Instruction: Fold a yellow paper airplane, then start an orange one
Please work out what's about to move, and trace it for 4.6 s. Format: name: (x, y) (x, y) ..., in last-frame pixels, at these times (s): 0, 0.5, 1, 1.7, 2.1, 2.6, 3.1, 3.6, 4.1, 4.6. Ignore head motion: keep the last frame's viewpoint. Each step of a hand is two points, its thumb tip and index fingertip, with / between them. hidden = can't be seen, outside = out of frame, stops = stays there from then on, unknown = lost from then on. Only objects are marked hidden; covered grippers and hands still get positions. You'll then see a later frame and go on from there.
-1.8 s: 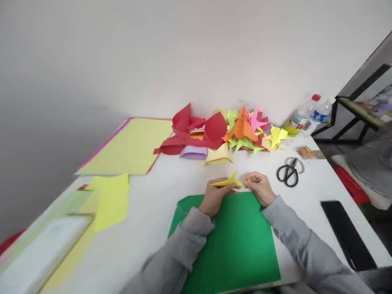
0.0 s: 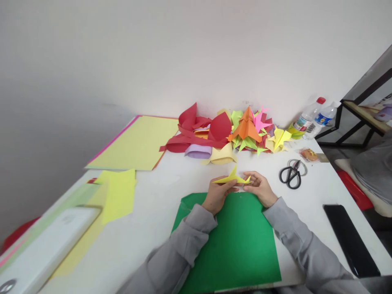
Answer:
small yellow paper airplane: (233, 177) (240, 180) (245, 193) (245, 190) (244, 188) stops
left hand: (239, 180)/(237, 179) (239, 177)/(240, 183) (248, 188)/(245, 196) (247, 187)/(244, 194) (244, 181)/(242, 192) (230, 171)/(237, 190) (233, 174)/(234, 187) (242, 188)/(240, 183) (242, 188)/(238, 195) (244, 192)/(239, 195)
right hand: (243, 188)/(244, 175) (245, 182)/(247, 176) (248, 179)/(250, 188) (245, 185)/(248, 190) (242, 191)/(246, 194) (245, 190)/(251, 193) (245, 190)/(251, 192) (244, 191)/(250, 193) (248, 191)/(249, 182) (246, 188)/(250, 185)

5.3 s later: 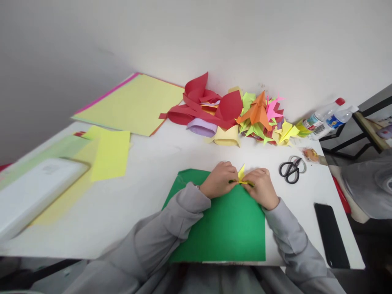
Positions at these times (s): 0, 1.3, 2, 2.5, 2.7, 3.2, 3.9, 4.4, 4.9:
left hand: (239, 181)/(237, 185) (237, 177)/(235, 180) (236, 176)/(234, 180) (237, 176)/(232, 180) (235, 177)/(231, 181) (230, 179)/(227, 181) (232, 179)/(228, 181) stops

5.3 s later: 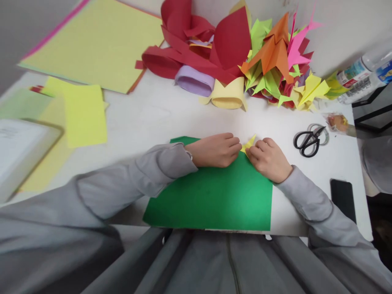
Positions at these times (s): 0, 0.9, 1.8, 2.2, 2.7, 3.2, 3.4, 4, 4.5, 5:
left hand: (238, 153)/(230, 154) (237, 152)/(229, 155) (233, 150)/(227, 152) (234, 150)/(226, 152) (230, 146)/(222, 147) (243, 175)/(240, 158) (247, 177)/(240, 154) (246, 176)/(237, 153) (244, 177)/(235, 153) (242, 176)/(231, 152)

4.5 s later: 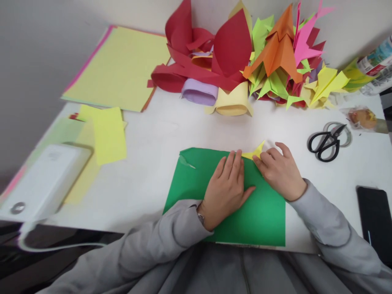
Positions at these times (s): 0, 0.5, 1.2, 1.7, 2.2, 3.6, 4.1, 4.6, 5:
left hand: (254, 186)/(243, 161) (252, 185)/(239, 160) (260, 195)/(251, 164) (259, 193)/(252, 163) (258, 193)/(246, 162) (257, 190)/(250, 162) (258, 192)/(250, 163) (260, 190)/(252, 160) (263, 185)/(254, 159)

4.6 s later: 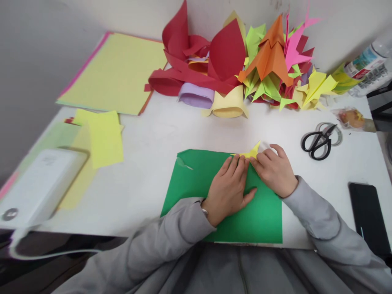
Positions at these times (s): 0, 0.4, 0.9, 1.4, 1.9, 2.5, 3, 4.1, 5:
small yellow paper airplane: (252, 153) (253, 154) (254, 156) (254, 156) (254, 155) (255, 155) (254, 155) (254, 155) (258, 157)
left hand: (257, 188)/(249, 160) (260, 184)/(250, 159) (259, 184)/(251, 160) (259, 185)/(256, 163) (259, 183)/(256, 159) (260, 185)/(256, 161) (259, 183)/(251, 158) (260, 182)/(253, 158) (259, 180)/(255, 158)
right hand: (253, 161)/(253, 163) (258, 160)/(254, 161) (262, 157)/(258, 159) (263, 158)/(266, 152) (269, 155)/(264, 150) (265, 161)/(258, 159) (259, 163)/(256, 163) (262, 163)/(258, 165) (284, 158)/(268, 146)

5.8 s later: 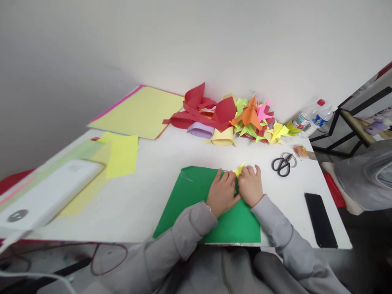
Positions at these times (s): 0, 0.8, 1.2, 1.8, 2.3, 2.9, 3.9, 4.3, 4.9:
left hand: (241, 191)/(238, 176) (240, 187)/(238, 176) (239, 189)/(234, 174) (236, 188)/(231, 174) (235, 188)/(230, 175) (219, 177)/(220, 172) (235, 176)/(238, 172) (237, 175)/(239, 178) (236, 183)/(235, 184)
right hand: (240, 177)/(238, 178) (239, 178)/(236, 177) (239, 179)/(237, 178) (240, 179)/(237, 178) (240, 180)/(237, 178) (240, 180)/(236, 177) (243, 177)/(240, 175) (247, 175)/(243, 177) (242, 179)/(240, 183)

